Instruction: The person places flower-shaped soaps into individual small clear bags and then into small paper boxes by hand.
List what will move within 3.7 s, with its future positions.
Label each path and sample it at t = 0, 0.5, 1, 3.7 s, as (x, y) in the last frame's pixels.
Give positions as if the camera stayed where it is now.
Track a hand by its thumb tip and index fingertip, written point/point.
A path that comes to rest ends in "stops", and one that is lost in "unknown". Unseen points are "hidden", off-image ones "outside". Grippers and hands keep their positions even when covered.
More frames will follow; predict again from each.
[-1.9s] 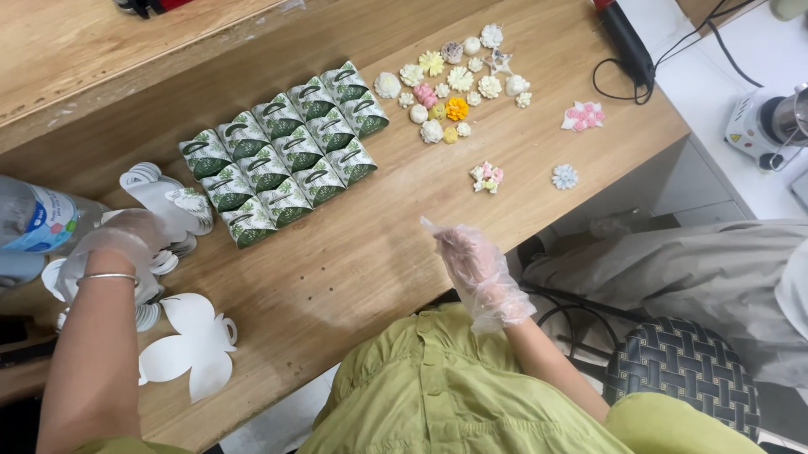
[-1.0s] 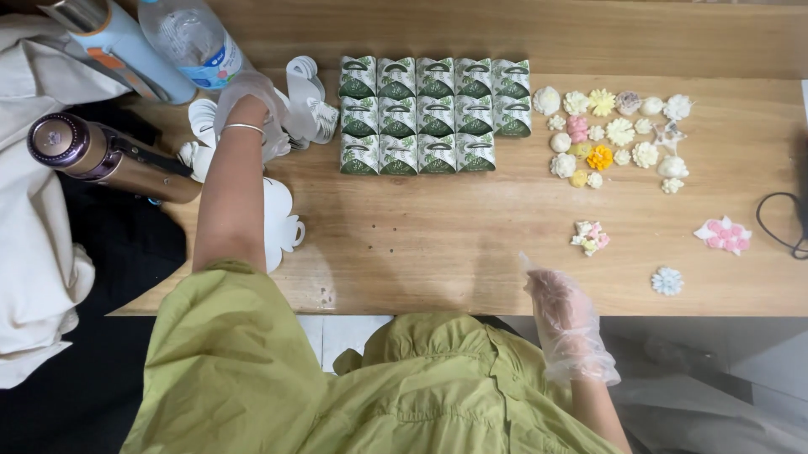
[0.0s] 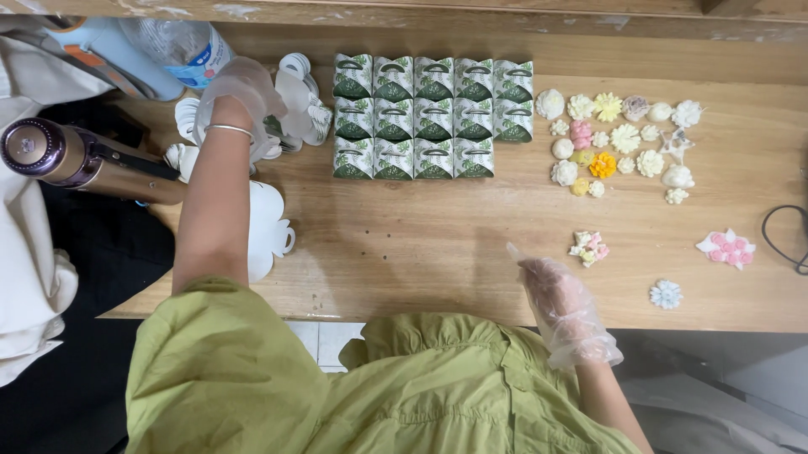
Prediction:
white petal-shaped unfolded paper box: (269, 116) (246, 105) (461, 195) (500, 233)
left hand: (279, 114)/(259, 99) (210, 109)/(203, 105) (436, 240)/(426, 232) (517, 240)/(520, 217)
right hand: (524, 273)/(523, 265) (518, 266)/(516, 257) (541, 245)/(561, 189) unknown

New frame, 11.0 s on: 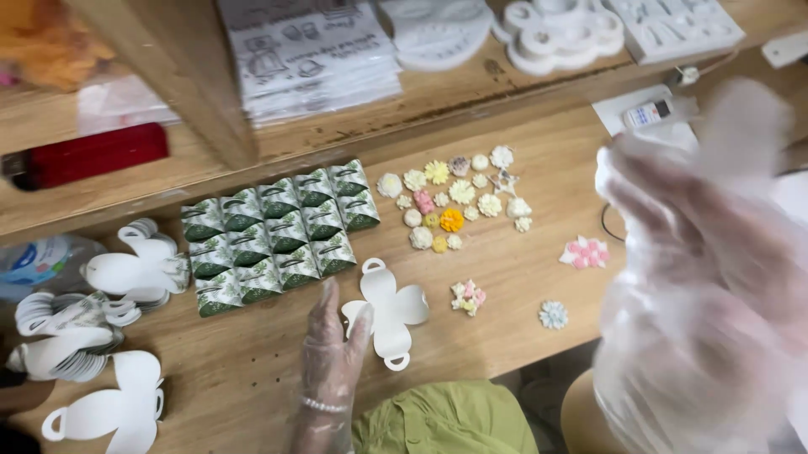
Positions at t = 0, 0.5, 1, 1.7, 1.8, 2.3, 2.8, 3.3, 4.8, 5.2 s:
small clear printed bag: (307, 44) (307, 44) (338, 33) (368, 56) (370, 58) (368, 55) (456, 10) (440, 293) (468, 331) (460, 337)
left hand: (364, 314)/(322, 284) (439, 272)/(446, 213) (430, 189)/(409, 104) (407, 147)/(415, 89) (402, 143)/(412, 86) (401, 143)/(415, 93) (408, 170)/(420, 95) (420, 300)/(449, 271) (467, 333)/(470, 324) (464, 330)/(471, 303)

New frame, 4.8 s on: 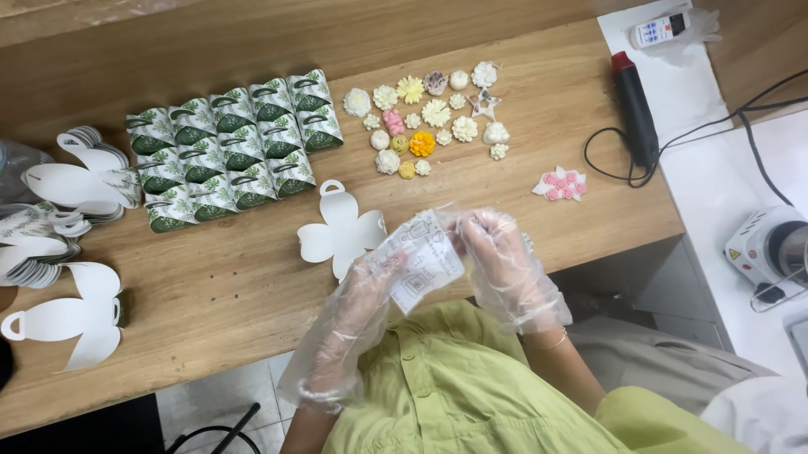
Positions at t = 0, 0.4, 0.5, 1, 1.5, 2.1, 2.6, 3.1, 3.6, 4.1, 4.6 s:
small clear printed bag: (419, 259) (407, 261) (418, 269) (387, 225) (400, 227) (393, 245) (388, 238) (385, 244) (399, 259) (420, 258) (422, 268)
left hand: (407, 257)/(414, 248) (403, 252)/(413, 226) (402, 243)/(402, 234) (397, 244)/(405, 239) (405, 237)/(412, 228) (391, 244)/(394, 250) (398, 252)/(398, 255) (394, 253)/(386, 268) (408, 270)/(396, 278) (439, 293)/(387, 201) (412, 291)/(406, 232)
right hand: (461, 223)/(452, 234) (413, 239)/(411, 229) (435, 221)/(428, 205) (409, 237)/(388, 226) (417, 237)/(400, 231) (406, 246)/(382, 230) (398, 258)/(382, 219) (399, 255)/(387, 232) (403, 244)/(378, 232) (430, 243)/(405, 241) (465, 244)/(450, 234)

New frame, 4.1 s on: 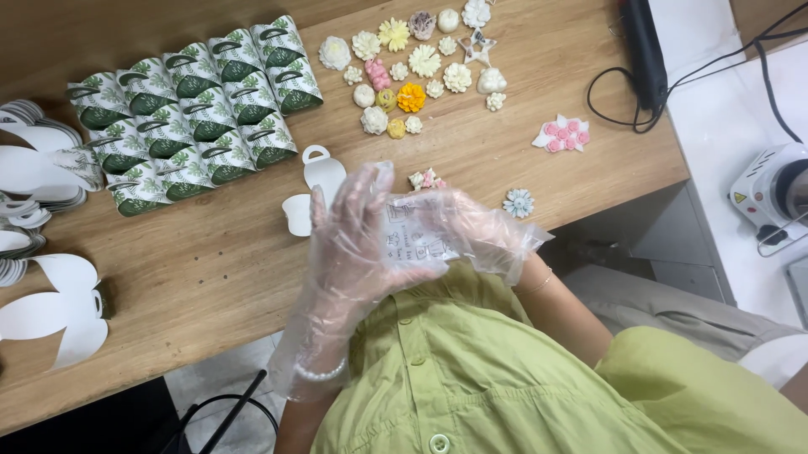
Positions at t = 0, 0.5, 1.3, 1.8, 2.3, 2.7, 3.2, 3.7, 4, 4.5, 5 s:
small clear printed bag: (419, 230) (421, 238) (405, 240) (404, 241) (405, 237) (406, 240) (407, 236) (407, 236) (405, 235) stops
pale blue flower soap: (518, 203) (518, 203) (520, 193) (492, 152) (478, 158) (475, 153) (481, 152) (479, 157) (472, 158) (469, 148) (473, 144)
left hand: (442, 265)/(381, 171) (413, 263)/(404, 202) (413, 261)/(385, 201) (405, 268)/(380, 201) (406, 268)/(383, 200) (410, 264)/(382, 204) (411, 263)/(382, 203) (415, 260)/(384, 200) stops
right hand: (429, 212)/(403, 211) (466, 211)/(449, 201) (502, 210)/(531, 180) (485, 166)/(494, 133) (505, 140)/(474, 143) (515, 141)/(476, 136) (495, 158)/(479, 137) (489, 158)/(478, 140) (483, 155)/(469, 139) (513, 134)/(459, 122) (489, 171)/(458, 111)

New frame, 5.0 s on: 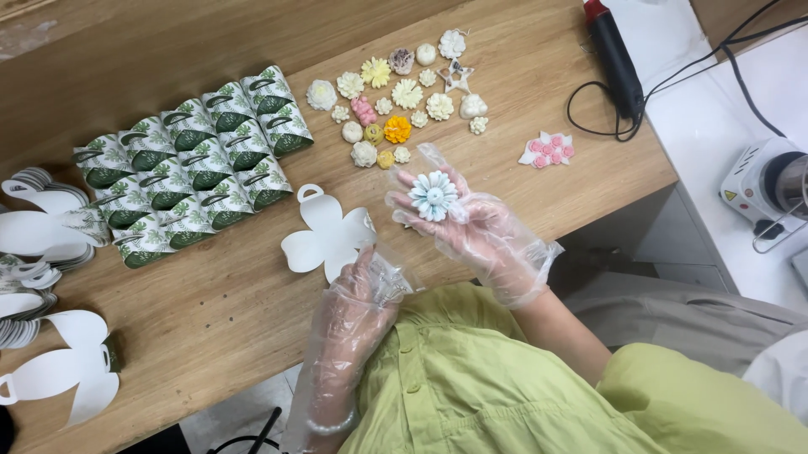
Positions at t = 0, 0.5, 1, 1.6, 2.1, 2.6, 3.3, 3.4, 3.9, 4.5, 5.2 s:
pale blue flower soap: (433, 195) (444, 196) (429, 196) (435, 194) (437, 205) (446, 200) (454, 213) (449, 211) (436, 202) (425, 196) (426, 190)
right hand: (462, 209)/(428, 153) (455, 199)/(429, 167) (446, 212)/(434, 171) (477, 192)/(436, 152) (494, 168)/(455, 172) (483, 172)/(469, 174) (486, 167)/(460, 178) (481, 172)/(458, 182) (458, 181)/(436, 170) (442, 186)/(430, 183) (447, 212)/(437, 198)

